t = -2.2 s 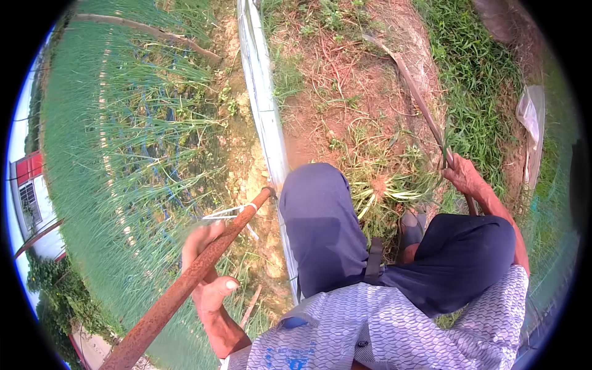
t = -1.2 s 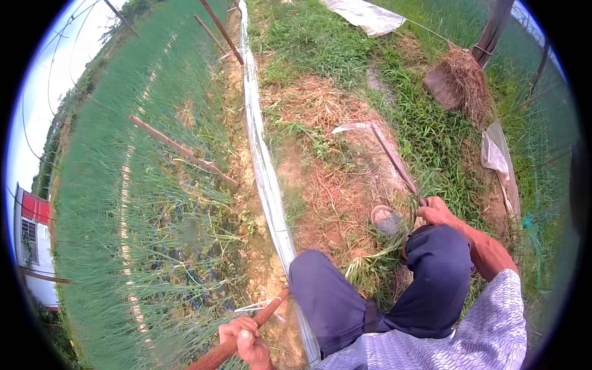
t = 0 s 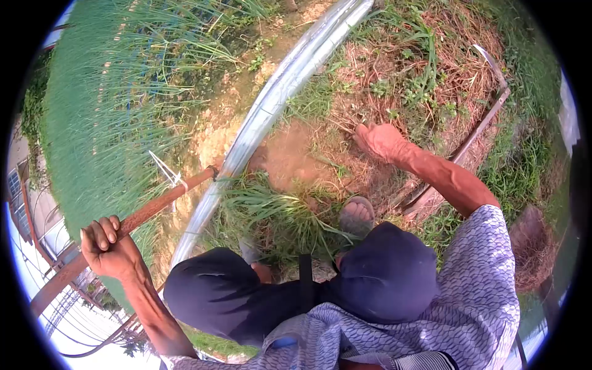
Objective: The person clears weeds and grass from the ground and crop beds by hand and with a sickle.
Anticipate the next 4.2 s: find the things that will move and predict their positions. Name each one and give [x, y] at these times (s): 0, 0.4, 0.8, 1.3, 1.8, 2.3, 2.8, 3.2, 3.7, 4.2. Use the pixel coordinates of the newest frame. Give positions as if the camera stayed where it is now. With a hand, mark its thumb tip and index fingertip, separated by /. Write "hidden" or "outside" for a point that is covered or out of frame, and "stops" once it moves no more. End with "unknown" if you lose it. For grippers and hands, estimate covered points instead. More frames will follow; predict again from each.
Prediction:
small tuft of green grass: [314, 100] [314, 100] [299, 102] [291, 148] [289, 102] [293, 177] [268, 125] [282, 106] [280, 178] hidden
right hand: [360, 149]/[362, 142] [347, 134]/[345, 109] [310, 106]/[309, 95] [295, 158]/[310, 157] [296, 112]/[304, 98] [299, 173]/[302, 167] [269, 137]/[280, 137] [289, 115]/[293, 105] [294, 178]/[294, 172] [303, 135]/[315, 137]

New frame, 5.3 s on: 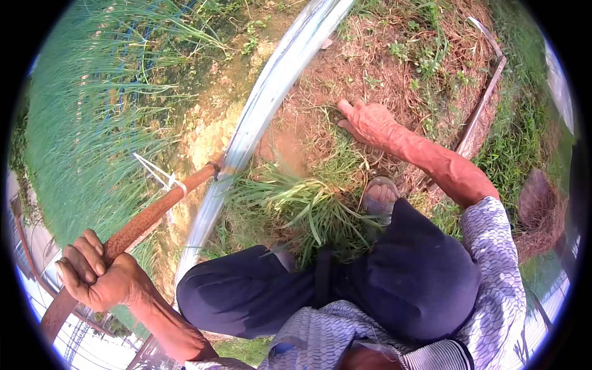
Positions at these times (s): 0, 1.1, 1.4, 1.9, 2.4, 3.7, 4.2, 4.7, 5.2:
sickle with long wooden handle: [483, 102] [483, 102] [483, 102] [483, 102] [483, 102] [483, 102] [483, 102] [491, 78] [496, 60]
left hand: [59, 261]/[86, 284] [59, 262]/[86, 281] [60, 258]/[68, 260] [65, 257]/[66, 257] [63, 263]/[67, 258] [95, 307]/[87, 284] [103, 296]/[92, 274] [91, 286]/[83, 265] [150, 242]/[145, 220]
right hand: [350, 122]/[343, 104] [338, 134]/[324, 116] [338, 132]/[332, 127] [331, 120]/[329, 109] [312, 150]/[307, 128] [308, 270]/[300, 237] [389, 188]/[393, 165] [406, 85]/[406, 92] [449, 65]/[446, 72]

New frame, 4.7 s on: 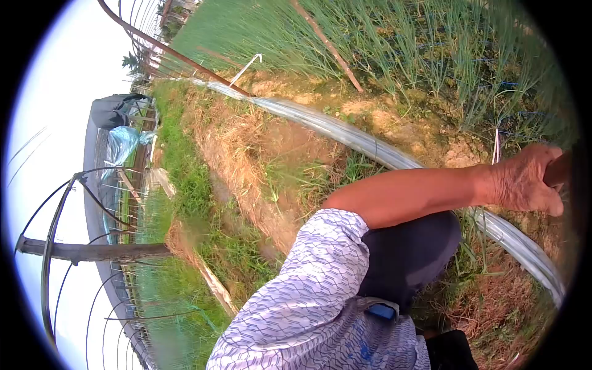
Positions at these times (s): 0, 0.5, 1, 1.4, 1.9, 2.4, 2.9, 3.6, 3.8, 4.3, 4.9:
bundle of dry straw and weeds: [512, 350] [512, 350] [512, 350] [512, 350] [512, 350] [492, 346] [489, 344] [495, 356] stops
left hand: [551, 215]/[550, 191] [502, 204]/[498, 183] [456, 294]/[453, 286] [500, 347]/[497, 339] [507, 348]/[505, 341] [512, 355]/[513, 356] [505, 354]/[514, 349] [506, 340]/[504, 345] [501, 364]/[506, 368] [508, 347]/[511, 343] unknown
right hand: [498, 323]/[494, 323] [496, 345]/[492, 343] [500, 367]/[498, 367] outside outside [415, 369]/[410, 369] outside outside [433, 367]/[430, 367] outside outside

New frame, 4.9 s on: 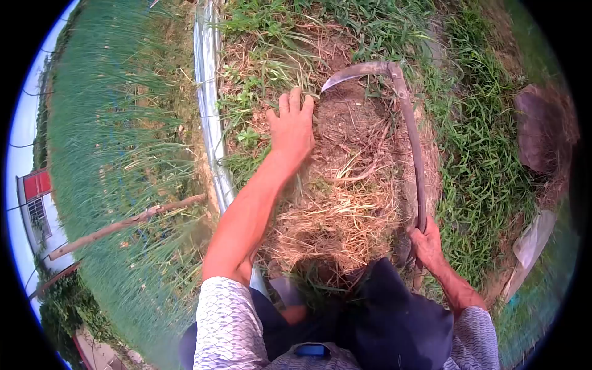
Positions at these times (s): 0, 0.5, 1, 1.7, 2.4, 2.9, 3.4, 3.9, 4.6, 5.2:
sickle with long wooden handle: [414, 143] [397, 147] [388, 65] [388, 68] [374, 122] [402, 141] [372, 131] [398, 147] [370, 133] [347, 174]
bundle of dry straw and weeds: [335, 222] [335, 222] [335, 222] [321, 240] [315, 236] stops
handful of green weeds: [264, 83] [264, 83] [278, 62] [363, 224] [274, 114] [279, 114] [314, 184] [299, 131] [309, 179] [258, 161]
left hand: [309, 122]/[310, 99] [284, 162]/[277, 158] [275, 80]/[277, 50] [349, 218]/[336, 215] [267, 125]/[261, 131] [267, 128]/[263, 134] [293, 188]/[291, 185] [299, 149]/[284, 140] [294, 204]/[285, 198] [254, 177]/[250, 179]
right hand: [410, 229]/[414, 226] [401, 226]/[403, 219] [375, 126]/[381, 127] [378, 130]/[381, 131] [381, 198]/[386, 193] [404, 231]/[406, 226] [384, 214]/[386, 208] [408, 237]/[407, 229] [389, 223]/[389, 216] [388, 246]/[386, 234]

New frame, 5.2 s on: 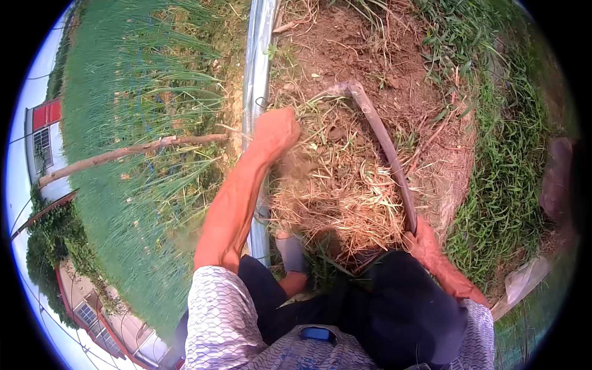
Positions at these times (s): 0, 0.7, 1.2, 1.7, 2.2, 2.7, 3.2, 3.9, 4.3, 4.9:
sickle with long wooden handle: [388, 151] [404, 168] [405, 189] [444, 226] [425, 184] [415, 191] [469, 181] [478, 200] [463, 196] [491, 175]
bundle of dry straw and weeds: [340, 211] [344, 219] [356, 228] [358, 225] [371, 238] [363, 226] [382, 237] [377, 233] [369, 246] [386, 139]
handful of green weeds: [305, 109] [295, 141] [337, 236] [342, 156] [365, 233] [344, 164] [396, 201] [371, 154] [370, 259] hidden
left hand: [293, 126]/[288, 127] [285, 167]/[278, 154] [318, 243]/[319, 240] [321, 179]/[332, 152] [337, 233]/[344, 225] [322, 187]/[327, 165] [369, 206]/[383, 193] [375, 192]/[386, 181] [354, 248]/[374, 232] [342, 117]/[323, 98]
right hand: [409, 235]/[409, 222] [421, 249]/[421, 240] [428, 262]/[428, 253] [438, 292]/[440, 288] [425, 264]/[427, 258] [421, 270]/[425, 264] [442, 261]/[444, 257] [439, 273]/[444, 270] [430, 272]/[434, 269] [444, 256]/[449, 254]

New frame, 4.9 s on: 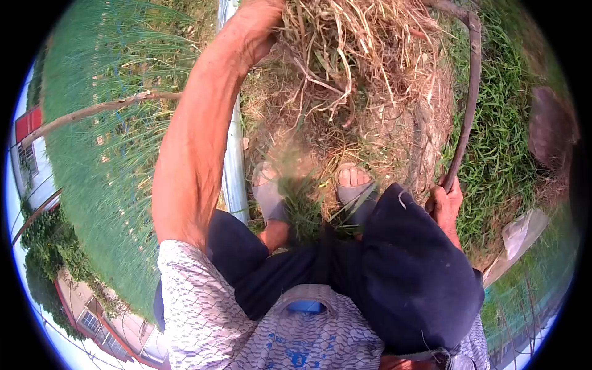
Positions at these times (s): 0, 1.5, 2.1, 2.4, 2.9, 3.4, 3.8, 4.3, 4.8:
sickle with long wooden handle: [472, 97] [449, 89] [350, 47] [377, 79] [447, 4] [436, 110] [459, 105] [473, 76] outside
bundle of dry straw and weeds: [347, 42] [331, 166] [345, 133] stops
left hand: [298, 18]/[281, 9] [307, 170]/[325, 141] [262, 202]/[260, 177] [288, 219]/[290, 196] [329, 160]/[336, 139] [323, 18]/outside [342, 3]/[342, 0] outside outside
right hand: [435, 187]/[441, 185] [432, 186]/[437, 182] [366, 103]/[367, 100] [405, 152]/[405, 146] [433, 47]/[437, 50] [414, 186]/[416, 184] [412, 173]/[417, 173] [451, 168]/[462, 169] [495, 37]/[501, 41]

